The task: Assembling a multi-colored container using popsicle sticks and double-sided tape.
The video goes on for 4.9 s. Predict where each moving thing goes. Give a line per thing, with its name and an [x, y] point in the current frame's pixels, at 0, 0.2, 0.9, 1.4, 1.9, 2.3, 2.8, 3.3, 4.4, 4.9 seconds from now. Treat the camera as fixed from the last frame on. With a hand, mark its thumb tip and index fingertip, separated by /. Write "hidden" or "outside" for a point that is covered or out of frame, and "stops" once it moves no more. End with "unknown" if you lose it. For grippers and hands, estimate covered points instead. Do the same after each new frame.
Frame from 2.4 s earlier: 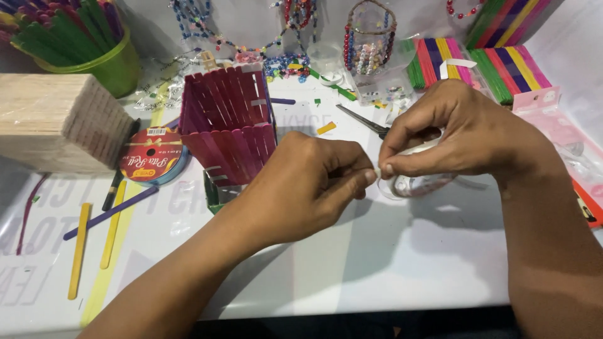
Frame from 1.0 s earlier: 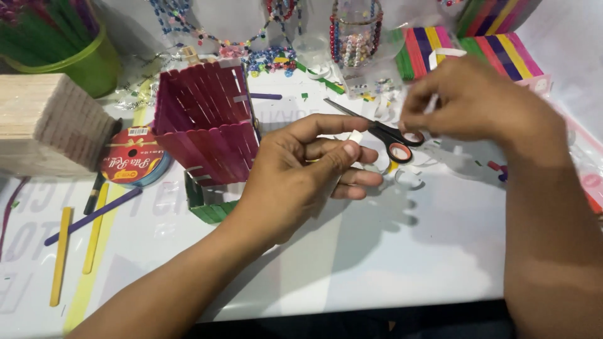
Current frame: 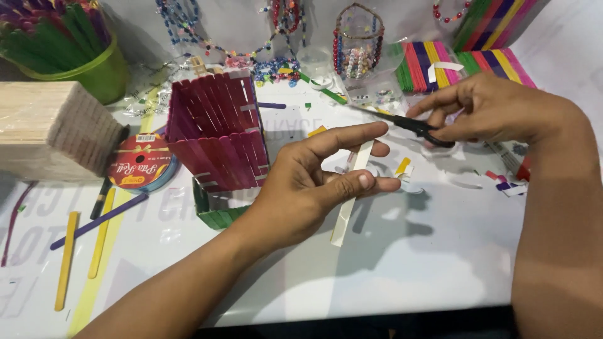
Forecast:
black-handled scissors: [400, 121] [411, 112] [448, 135] [451, 159] [450, 163] [462, 164] [440, 166] [436, 164] [424, 173] [424, 178]
yellow popsicle stick with tape: [351, 195] [346, 191] [349, 187] [350, 187] [349, 187] [352, 188] [350, 190] [350, 191] [357, 206] [358, 204]
left hand: [370, 178]/[383, 128] [363, 173]/[375, 121] [367, 178]/[365, 140] [368, 184]/[366, 139] [368, 183]/[367, 136] [370, 183]/[367, 135] [371, 187]/[369, 139] [370, 188]/[370, 138] [384, 200]/[375, 135] [380, 200]/[377, 146]
right hand: [431, 134]/[407, 119] [432, 137]/[407, 125] [493, 191]/[442, 160] [532, 208]/[462, 189] [518, 217]/[466, 189] [539, 210]/[485, 190] [490, 213]/[455, 189] [475, 210]/[464, 187] [458, 220]/[460, 195] [471, 231]/[463, 199]

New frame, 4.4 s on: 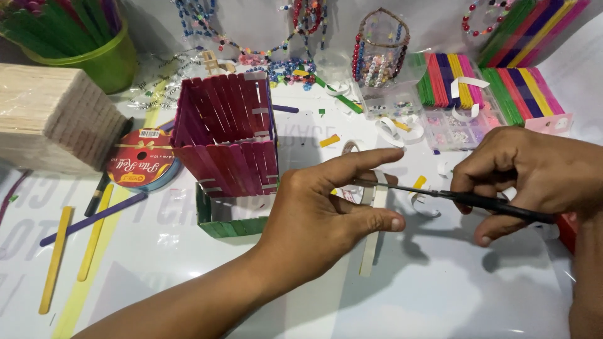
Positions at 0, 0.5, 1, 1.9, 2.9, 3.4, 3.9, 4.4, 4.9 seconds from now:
white double-sided tape roll: [358, 170] [358, 170] [358, 170] [358, 170] [358, 170] [373, 177] [385, 166] stops
black-handled scissors: [443, 195] [443, 200] [454, 206] [445, 202] [473, 174] [413, 168] [415, 145] stops
yellow popsicle stick with tape: [373, 229] [373, 225] [380, 236] [374, 235] [370, 223] [361, 245] [344, 256] [358, 245] [385, 196]
left hand: [403, 225]/[398, 154] [399, 224]/[398, 164] [404, 237]/[408, 168] [401, 240]/[408, 171] [398, 231]/[394, 153] [391, 249]/[394, 202] [368, 260]/[376, 222] [385, 248]/[414, 176] [397, 220]/[378, 120]
right hand: [475, 248]/[478, 221] [488, 261]/[481, 225] [502, 271]/[471, 235] [484, 267]/[458, 228] [523, 242]/[459, 190] [431, 223]/[447, 175] [397, 202]/[371, 172] [391, 203]/[372, 191] [397, 179]/[402, 177]

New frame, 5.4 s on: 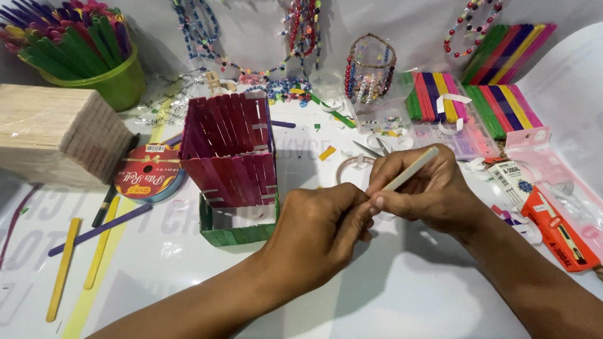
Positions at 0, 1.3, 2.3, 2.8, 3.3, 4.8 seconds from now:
yellow popsicle stick with tape: [403, 177] [406, 190] [362, 194] [366, 195] [385, 217] [381, 212]
left hand: [373, 207]/[362, 224] [359, 184]/[352, 206] [365, 192]/[383, 187] [365, 191]/[384, 199] [393, 230]/[379, 231] [380, 215]/[380, 216]
right hand: [376, 200]/[372, 195] [460, 178]/[434, 186] [397, 197]/[406, 201] [389, 214]/[395, 216] [389, 212]/[388, 210] [386, 202]/[404, 212]

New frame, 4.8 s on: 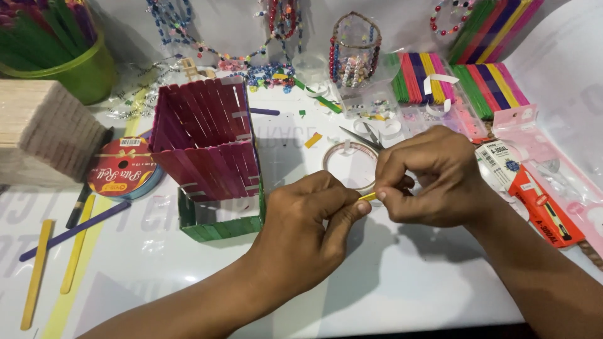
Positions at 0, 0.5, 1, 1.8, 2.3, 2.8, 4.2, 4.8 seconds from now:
yellow popsicle stick with tape: [366, 198] [363, 186] [365, 195] [364, 194] [356, 193] [365, 200] [366, 202] [356, 182]
left hand: [364, 202]/[364, 202] [359, 194]/[361, 205] [360, 200]/[361, 206] [360, 201]/[360, 206] [352, 199]/[342, 217] [361, 204]/[360, 212] [362, 207]/[368, 208] [352, 188]/[360, 164]
right hand: [370, 188]/[388, 197] [393, 172]/[373, 179] [380, 198]/[378, 193] [375, 190]/[367, 192] [372, 188]/[383, 197] [370, 196]/[376, 201] [381, 201]/[374, 199] [366, 179]/[366, 184]

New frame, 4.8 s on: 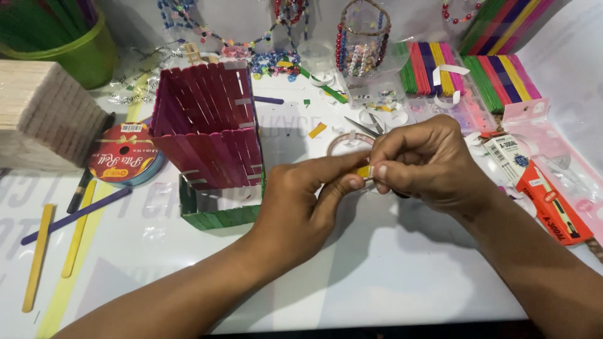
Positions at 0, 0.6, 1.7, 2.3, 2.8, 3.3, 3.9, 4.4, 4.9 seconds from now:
yellow popsicle stick with tape: [363, 173] [353, 161] [294, 119] [313, 141] [340, 142] [349, 135] [239, 141] [238, 134] [224, 137]
white tape backing strip: hidden [361, 181] [393, 194] [400, 209] stops
left hand: [358, 178]/[367, 155] [346, 164]/[356, 162] [251, 96]/[265, 77] [267, 115]/[283, 101] [289, 126]/[303, 110] outside [152, 134]/[168, 108] [170, 132]/[164, 135] [162, 133]/[159, 132]
right hand: [373, 170]/[373, 175] [357, 162]/[359, 159] [416, 202]/[420, 204] [390, 163]/[401, 167] [397, 179]/[411, 171] [397, 153]/[404, 144] [279, 142]/[279, 129] [266, 130]/[271, 125] [273, 128]/[279, 122]

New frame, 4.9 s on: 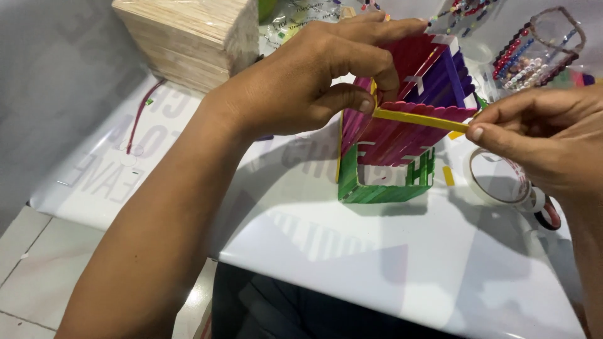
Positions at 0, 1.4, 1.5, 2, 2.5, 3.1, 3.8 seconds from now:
multi-colored popsicle stick container: [403, 122] [427, 124] [434, 124] [428, 120] [434, 120] [434, 120] [421, 116]
left hand: [371, 97]/[385, 97] [393, 113]/[401, 108] [406, 117]/[404, 109] [393, 110]/[395, 107] [406, 111]/[401, 105] [407, 109]/[399, 102] [403, 104]/[401, 101]
right hand: [462, 125]/[470, 120] [450, 114]/[470, 118] [450, 113]/[468, 116] [453, 116]/[475, 114] [453, 110]/[475, 112] [452, 106]/[486, 123] [464, 113]/[470, 99]

